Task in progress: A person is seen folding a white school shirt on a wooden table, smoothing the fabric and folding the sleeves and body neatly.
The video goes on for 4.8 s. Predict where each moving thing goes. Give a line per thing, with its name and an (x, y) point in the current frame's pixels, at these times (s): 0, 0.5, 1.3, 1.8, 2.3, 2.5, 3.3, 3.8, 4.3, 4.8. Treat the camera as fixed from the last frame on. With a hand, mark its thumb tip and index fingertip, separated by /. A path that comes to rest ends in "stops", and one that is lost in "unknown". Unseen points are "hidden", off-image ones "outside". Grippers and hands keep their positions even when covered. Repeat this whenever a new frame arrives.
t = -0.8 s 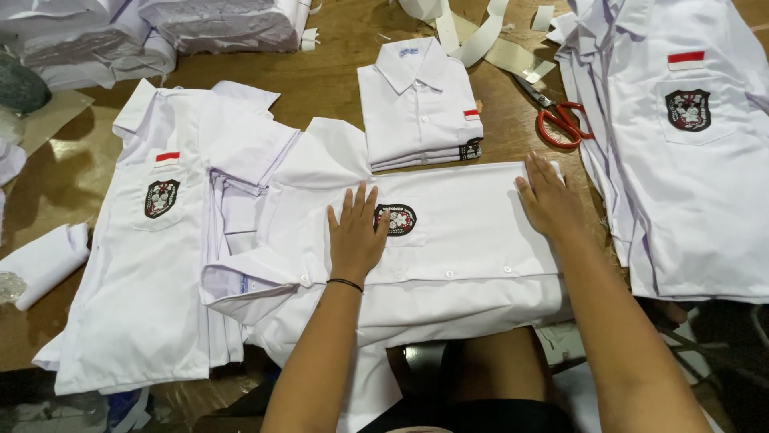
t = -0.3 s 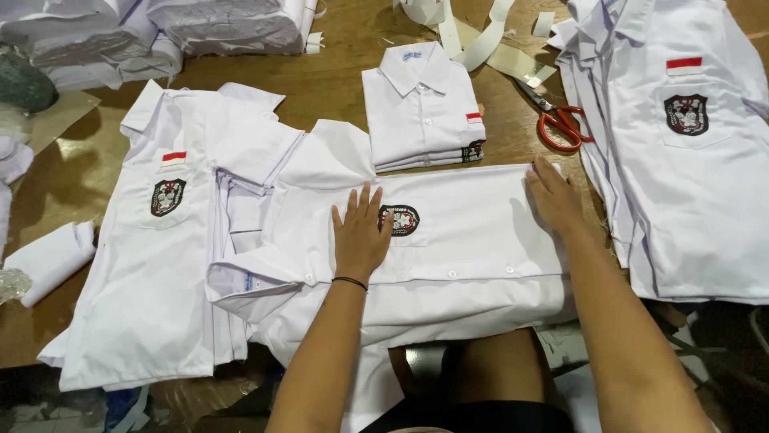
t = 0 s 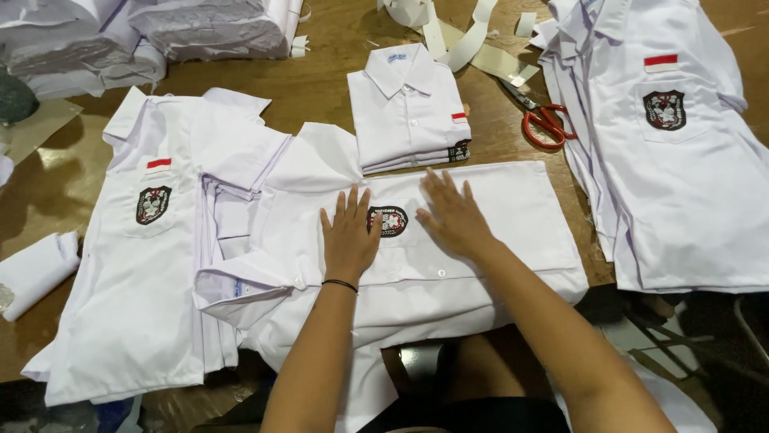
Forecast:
right hand: (419, 208)/(424, 181) (474, 203)/(481, 177) (455, 203)/(462, 176) (428, 215)/(432, 190) (507, 202)/(516, 178) (499, 201)/(512, 179) (496, 213)/(504, 190) (513, 213)/(523, 191) (442, 221)/(449, 197) (484, 215)/(489, 191)

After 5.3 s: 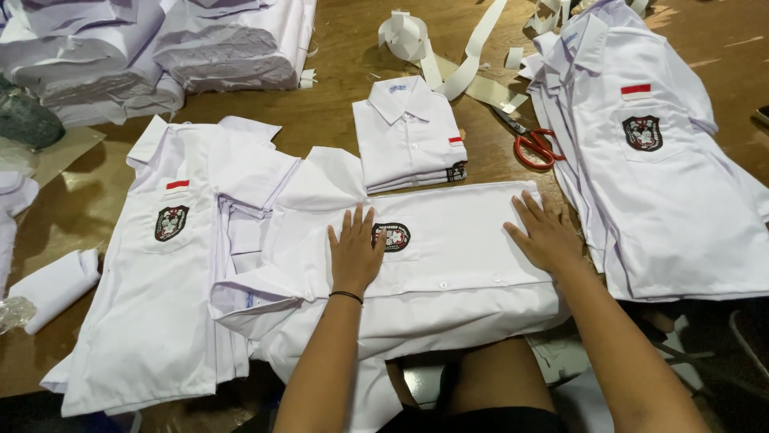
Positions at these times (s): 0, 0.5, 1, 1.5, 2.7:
right hand: (506, 223)/(514, 201) (446, 236)/(452, 212) (500, 228)/(506, 206) (506, 227)/(512, 207) (478, 230)/(480, 215)

